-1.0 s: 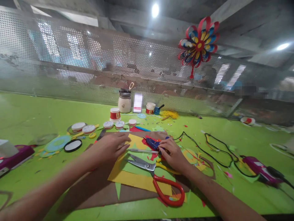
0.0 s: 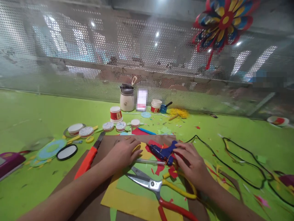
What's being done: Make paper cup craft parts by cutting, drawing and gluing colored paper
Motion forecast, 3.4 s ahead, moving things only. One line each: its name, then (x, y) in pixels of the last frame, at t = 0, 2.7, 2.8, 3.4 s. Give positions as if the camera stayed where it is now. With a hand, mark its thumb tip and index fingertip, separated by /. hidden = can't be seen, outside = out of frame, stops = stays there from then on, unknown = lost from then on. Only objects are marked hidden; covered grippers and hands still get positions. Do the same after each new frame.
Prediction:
red and white paper cup: (116, 114) (113, 115) (113, 115) (128, 108)
left hand: (140, 150)/(139, 149) (132, 153)/(141, 147) (132, 153)/(141, 148) (125, 132)/(128, 129)
right hand: (177, 156)/(172, 151) (114, 110)/(115, 106) (110, 112)/(111, 109) (129, 103)/(129, 101)

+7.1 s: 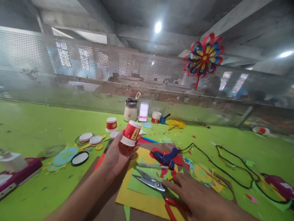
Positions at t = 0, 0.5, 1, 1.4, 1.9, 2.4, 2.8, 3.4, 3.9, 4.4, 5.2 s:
red and white paper cup: (131, 133) (129, 131) (141, 139) (153, 152) (158, 161) (130, 137) (133, 138) (131, 137) (133, 137) (134, 140) (138, 141)
scissors with red and yellow handles: (163, 188) (170, 179) (179, 148) (167, 146) (168, 145) (178, 144) (197, 136) (162, 169) (166, 169) (163, 168) (162, 170)
left hand: (126, 131)/(132, 131) (132, 136)/(123, 126) (141, 149)/(136, 135) (150, 163)/(148, 145) (160, 164)/(163, 153) (132, 140)/(132, 140) (135, 140)/(137, 140) (130, 137)/(133, 134) (133, 139)/(136, 136) (135, 141)/(139, 138) (138, 141)/(144, 141)
right hand: (183, 208)/(163, 184) (180, 199)/(167, 175) (186, 157)/(171, 144) (162, 145)/(158, 143) (163, 154)/(158, 147) (179, 149)/(172, 155) (188, 142)/(188, 141) (164, 177)/(157, 183) (162, 179)/(158, 173) (160, 177)/(156, 174) unknown

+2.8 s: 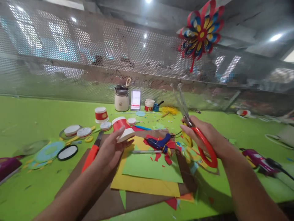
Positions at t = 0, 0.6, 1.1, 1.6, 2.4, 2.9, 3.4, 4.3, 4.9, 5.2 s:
red and white paper cup: (123, 129) (119, 128) (122, 128) (124, 131) (128, 132) (127, 131) (128, 132) (128, 133) (128, 133) (128, 135)
scissors with red and yellow handles: (189, 122) (153, 157) (158, 156) (155, 155) (154, 157) (154, 159) (155, 157) (155, 159) (155, 158) (154, 160)
left hand: (126, 130)/(127, 131) (119, 128)/(122, 125) (121, 130)/(125, 126) (125, 132)/(129, 129) (127, 132)/(135, 131) (125, 132)/(129, 130) (128, 133)/(132, 129) (128, 134)/(131, 127) (129, 134)/(132, 129) (117, 128)/(126, 122)
right hand: (180, 129)/(180, 127) (156, 165)/(149, 171) (154, 167)/(150, 160) (152, 165)/(149, 161) unknown

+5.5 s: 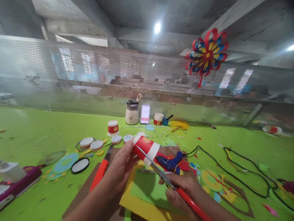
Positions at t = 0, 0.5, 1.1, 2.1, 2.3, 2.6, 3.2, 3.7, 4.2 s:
red and white paper cup: (146, 148) (146, 149) (148, 152) (142, 140) (142, 141) (143, 142) (147, 144) (147, 143) (145, 142)
scissors with red and yellow handles: (167, 180) (169, 176) (175, 173) (177, 167) (177, 167) (174, 168) (172, 165) stops
left hand: (133, 142)/(141, 137) (136, 143)/(142, 135) (139, 151)/(145, 137) (140, 147)/(133, 136) (141, 147)/(135, 136) (145, 150)/(137, 135) (148, 154)/(142, 138) (148, 154)/(140, 137) (147, 153)/(138, 136)
right hand: (164, 193)/(160, 188) (174, 184)/(161, 186) (182, 182)/(172, 188) (179, 188)/(171, 161) (174, 187)/(169, 156) (168, 188)/(168, 167) (172, 187)/(171, 159) (179, 179)/(169, 158) (181, 172)/(168, 156)

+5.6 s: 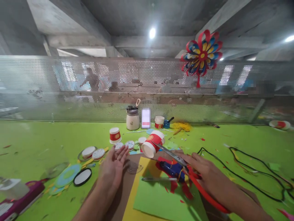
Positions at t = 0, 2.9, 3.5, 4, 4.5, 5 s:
red and white paper cup: (153, 144) hidden (148, 150) (148, 151) (149, 151) (153, 149)
scissors with red and yellow handles: (184, 163) (178, 174) (179, 176) (179, 176) (179, 178) (183, 176)
right hand: (194, 171)/(176, 154) (191, 183)/(175, 166) (192, 183)/(176, 171) (184, 185)/(172, 173) (185, 186)/(173, 179) (189, 182)/(174, 171)

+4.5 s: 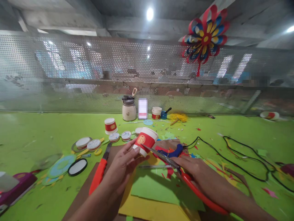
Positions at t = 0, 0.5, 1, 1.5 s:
red and white paper cup: (145, 141) (150, 139) (159, 130) (158, 132)
scissors with red and yellow handles: (175, 166) (180, 163) (185, 154) (183, 154)
right hand: (181, 173)/(169, 167) (185, 169)/(171, 159) (190, 158)/(178, 151) (190, 160)/(178, 151)

